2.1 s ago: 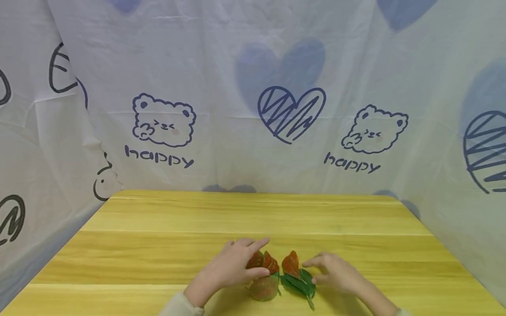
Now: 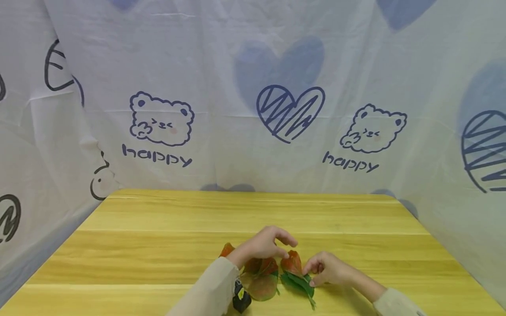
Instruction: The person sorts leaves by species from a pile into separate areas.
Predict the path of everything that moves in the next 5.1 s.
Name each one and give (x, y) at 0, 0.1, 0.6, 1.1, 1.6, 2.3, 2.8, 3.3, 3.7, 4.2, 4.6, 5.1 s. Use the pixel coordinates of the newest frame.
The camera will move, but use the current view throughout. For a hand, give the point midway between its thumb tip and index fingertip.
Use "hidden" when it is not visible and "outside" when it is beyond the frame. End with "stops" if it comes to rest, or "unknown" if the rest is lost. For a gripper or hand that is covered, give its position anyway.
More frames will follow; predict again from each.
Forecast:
red-orange leaf: (292, 262) (292, 262) (292, 262) (293, 262) (290, 265) (288, 260) (286, 242) (275, 230) (255, 226) (230, 218) (213, 227) (197, 234)
left hand: (289, 245) (290, 246) (290, 250) (290, 254) (286, 258) (282, 253) (282, 236) (267, 221) (253, 214) (230, 211) (216, 218) (200, 224)

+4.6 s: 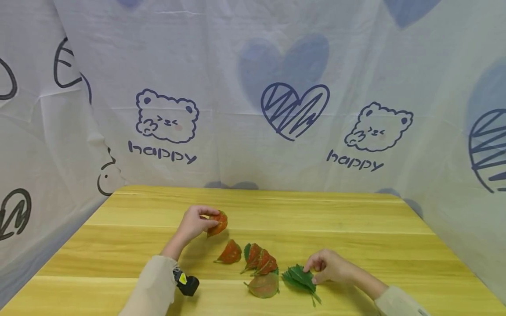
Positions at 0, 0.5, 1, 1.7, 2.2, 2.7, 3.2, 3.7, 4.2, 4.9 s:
red-orange leaf: (217, 223) (201, 230) (196, 235) stops
left hand: (220, 215) (204, 220) (198, 226) (198, 220) (211, 216) (233, 224) (252, 238) (265, 260) (264, 266) (261, 269)

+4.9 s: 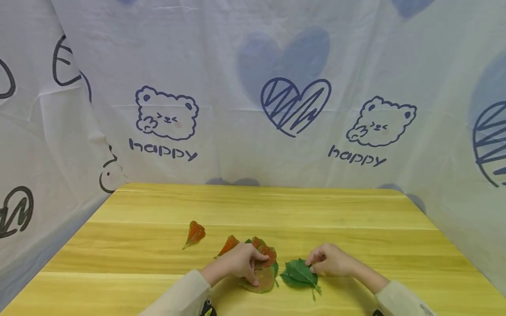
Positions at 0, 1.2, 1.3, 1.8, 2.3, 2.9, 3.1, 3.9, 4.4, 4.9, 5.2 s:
green leaf: (301, 272) (298, 274) (299, 275) (302, 268) (312, 248) (319, 236) stops
right hand: (303, 263) (292, 266) (292, 267) (296, 255) (308, 237) (316, 227) (317, 228) (319, 229) (314, 238) (303, 250) (301, 256)

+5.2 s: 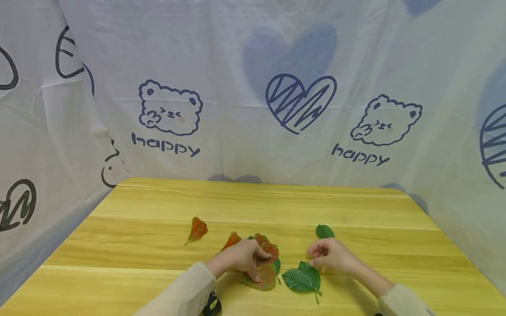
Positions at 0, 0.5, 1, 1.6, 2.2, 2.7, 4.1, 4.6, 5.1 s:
red-orange leaf: (271, 250) (271, 250) (271, 250) (270, 255) (269, 255) (265, 254) (217, 222) (213, 230) (214, 230)
left hand: (264, 263) (264, 262) (263, 261) (266, 253) (266, 247) (267, 244) (219, 218) (213, 225) (215, 221)
right hand: (304, 254) (299, 267) (298, 275) stops

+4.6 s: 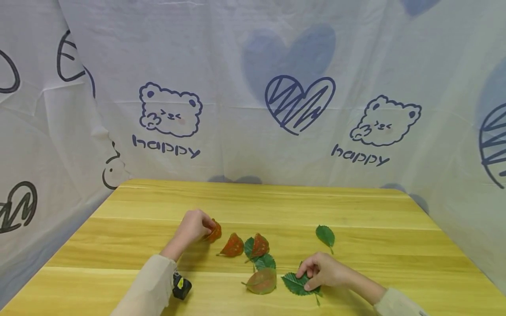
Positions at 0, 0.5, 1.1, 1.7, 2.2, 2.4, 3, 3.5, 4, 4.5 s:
green veined leaf: (296, 284) (296, 284) (296, 284) (296, 284) (296, 284) (296, 284) (296, 284) (297, 283) (297, 283) (302, 268)
left hand: (213, 225) (215, 222) (237, 224) (258, 242) (267, 265) (268, 272) (267, 277) stops
right hand: (298, 278) (298, 278) (298, 278) (298, 278) (298, 278) (298, 278) (298, 279) (296, 276) (296, 277) (302, 262)

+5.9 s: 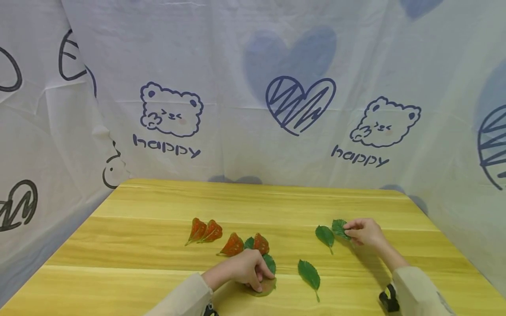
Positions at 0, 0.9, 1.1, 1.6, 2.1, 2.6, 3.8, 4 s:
right hand: (338, 228) (340, 233) (339, 230) (326, 229) (309, 235) (290, 245) (269, 258) (269, 260)

